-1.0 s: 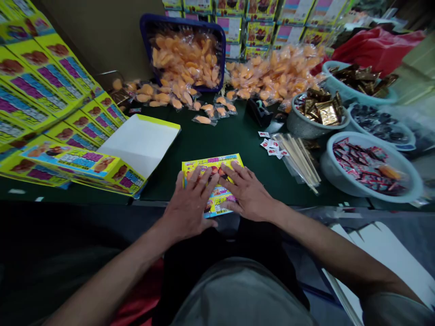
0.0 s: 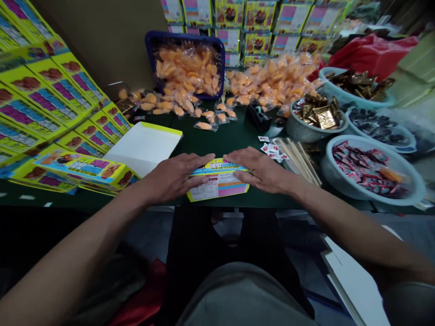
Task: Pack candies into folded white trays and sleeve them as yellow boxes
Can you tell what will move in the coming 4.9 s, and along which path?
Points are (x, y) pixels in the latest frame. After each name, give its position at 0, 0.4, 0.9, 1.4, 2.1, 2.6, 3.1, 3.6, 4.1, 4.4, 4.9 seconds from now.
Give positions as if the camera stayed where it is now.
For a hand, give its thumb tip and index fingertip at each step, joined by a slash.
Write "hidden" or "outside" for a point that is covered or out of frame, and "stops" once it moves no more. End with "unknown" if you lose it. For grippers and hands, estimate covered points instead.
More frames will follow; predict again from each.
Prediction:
yellow candy box: (217, 179) (218, 181) (223, 182) (221, 181) (221, 179) (219, 178) (220, 179) (218, 187) (226, 182) (223, 183) (222, 184)
left hand: (207, 178)/(214, 157) (212, 187)/(219, 167) (216, 184)/(227, 165) (214, 184)/(226, 164) (226, 182)/(246, 165) (229, 184)/(251, 168) (226, 184)/(251, 167) (219, 192)/(218, 167) (201, 198)/(211, 164) (177, 185)/(185, 175) (185, 175)/(190, 175)
right hand: (235, 175)/(223, 159) (237, 185)/(225, 167) (264, 168)/(253, 164) (254, 167)/(253, 166) (259, 187)/(258, 165) (255, 171)/(252, 170) (260, 175)/(251, 164) (233, 188)/(227, 168) (240, 183)/(228, 171) stops

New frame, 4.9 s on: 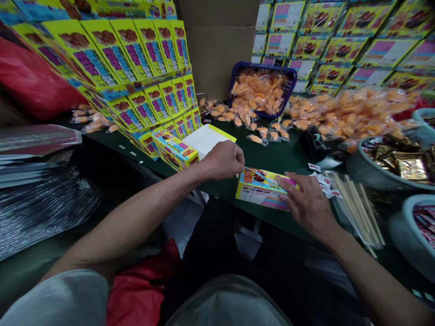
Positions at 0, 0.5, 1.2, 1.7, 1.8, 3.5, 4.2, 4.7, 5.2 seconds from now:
yellow candy box: (266, 189) (266, 187) (267, 186) (271, 185) (269, 185) (264, 158) stops
left hand: (240, 169)/(243, 171) (235, 171)/(240, 167) (241, 195)/(250, 171) (251, 189)/(261, 173) (253, 188)/(264, 172) (254, 159)/(263, 149) (256, 158)/(264, 149) unknown
right hand: (284, 195)/(277, 178) (284, 195)/(277, 178) (281, 195)/(276, 177) (283, 196)/(279, 178) (284, 196)/(279, 178) (322, 135)/(322, 138) (323, 139)/(322, 142) unknown

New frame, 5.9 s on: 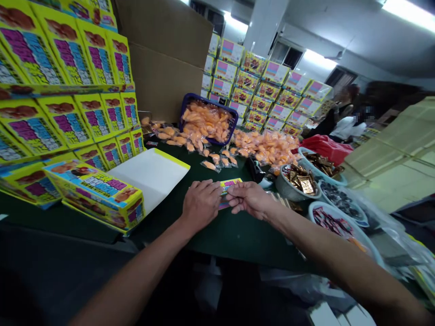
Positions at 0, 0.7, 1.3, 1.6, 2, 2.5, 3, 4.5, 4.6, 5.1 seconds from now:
strip of clear tape: (225, 196) (225, 199) (231, 192) (228, 194) (229, 194) (236, 200) (248, 204) (237, 204) stops
left hand: (220, 195)/(223, 189) (221, 196)/(224, 190) (220, 196)/(223, 190) (220, 197)/(224, 191) (220, 198)/(224, 193) (220, 200)/(225, 195) (222, 202)/(226, 195) (222, 203)/(227, 190) (224, 204)/(229, 190) (231, 204)/(235, 206)
right hand: (226, 191)/(228, 194) (225, 196)/(230, 199) (232, 188)/(237, 189) (229, 191)/(236, 190) (229, 198)/(236, 192) (239, 202)/(242, 199) (254, 211)/(252, 204) (251, 230)/(240, 204) (253, 230)/(239, 199) (251, 231)/(234, 200)

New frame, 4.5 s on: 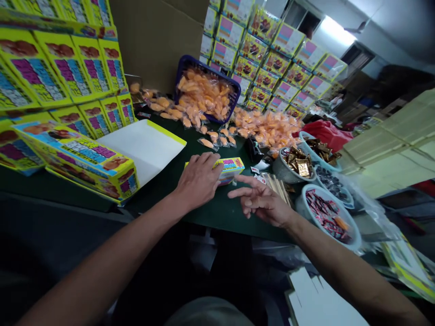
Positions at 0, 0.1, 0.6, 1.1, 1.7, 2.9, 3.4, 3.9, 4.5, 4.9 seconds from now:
strip of clear tape: (233, 179) (233, 176) (233, 177) (237, 184) (245, 188) (219, 167) (221, 175) (225, 177) (222, 193) (224, 209)
left hand: (218, 179)/(223, 167) (220, 180)/(226, 166) (228, 180)/(231, 182) (231, 170)/(232, 176) (242, 184)/(244, 189) (212, 174)/(221, 171) (212, 173)/(218, 171) (213, 174)/(217, 172) (210, 169)/(217, 167) (227, 198)/(229, 214)
right hand: (245, 204)/(236, 180) (248, 204)/(236, 176) (246, 205)/(231, 177) (252, 183)/(237, 196) (249, 191)/(243, 198) (223, 162)/(220, 166) (222, 170)/(224, 174) (230, 178)/(228, 179) (228, 197)/(219, 195) (232, 219)/(224, 215)

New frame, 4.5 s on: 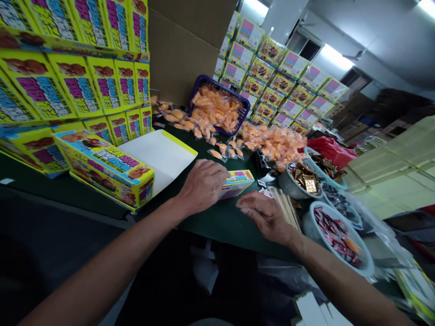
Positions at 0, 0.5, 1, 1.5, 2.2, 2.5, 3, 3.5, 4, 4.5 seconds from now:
strip of clear tape: (238, 206) (242, 223) (251, 222) (247, 178) (242, 178) (246, 171) (246, 185) (244, 173) (242, 183) (249, 180)
left hand: (226, 182)/(232, 180) (247, 213)/(246, 229) (252, 214)/(248, 219) (244, 170)/(242, 176) (244, 194)/(239, 180) (242, 195)/(240, 185) (241, 196)/(235, 186) (242, 195)/(236, 170) (241, 195)/(236, 176) (245, 190)/(244, 175)
right hand: (244, 211)/(235, 208) (248, 234)/(241, 229) (256, 227)/(250, 231) (248, 177)/(249, 185) (247, 175)/(251, 180) (245, 168)/(249, 173) (251, 184)/(249, 187) (247, 172)/(246, 176) (242, 183)/(246, 186) (254, 177)/(252, 183)

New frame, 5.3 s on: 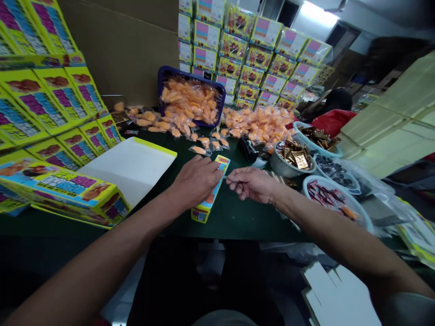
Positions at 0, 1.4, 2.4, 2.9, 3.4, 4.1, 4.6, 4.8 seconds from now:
yellow candy box: (210, 190) (217, 188) (214, 183) (221, 181) (224, 179) (229, 193) (217, 203) (215, 201)
strip of clear tape: (225, 177) (233, 197) (225, 184) (227, 183) (227, 184) hidden hidden hidden
left hand: (213, 178)/(215, 182) (216, 184)/(219, 179) (213, 192)/(220, 180) (214, 193)/(226, 174) (221, 187)/(228, 177) (221, 197)/(233, 187) (196, 235)/(196, 209) (197, 211)/(189, 201)
right hand: (225, 179)/(227, 182) (235, 199)/(238, 203) (231, 181)/(229, 183) (229, 181)/(229, 185) (229, 180)/(229, 188) (237, 198)/(240, 198) (254, 204)/(251, 201) (237, 203)/(237, 205)

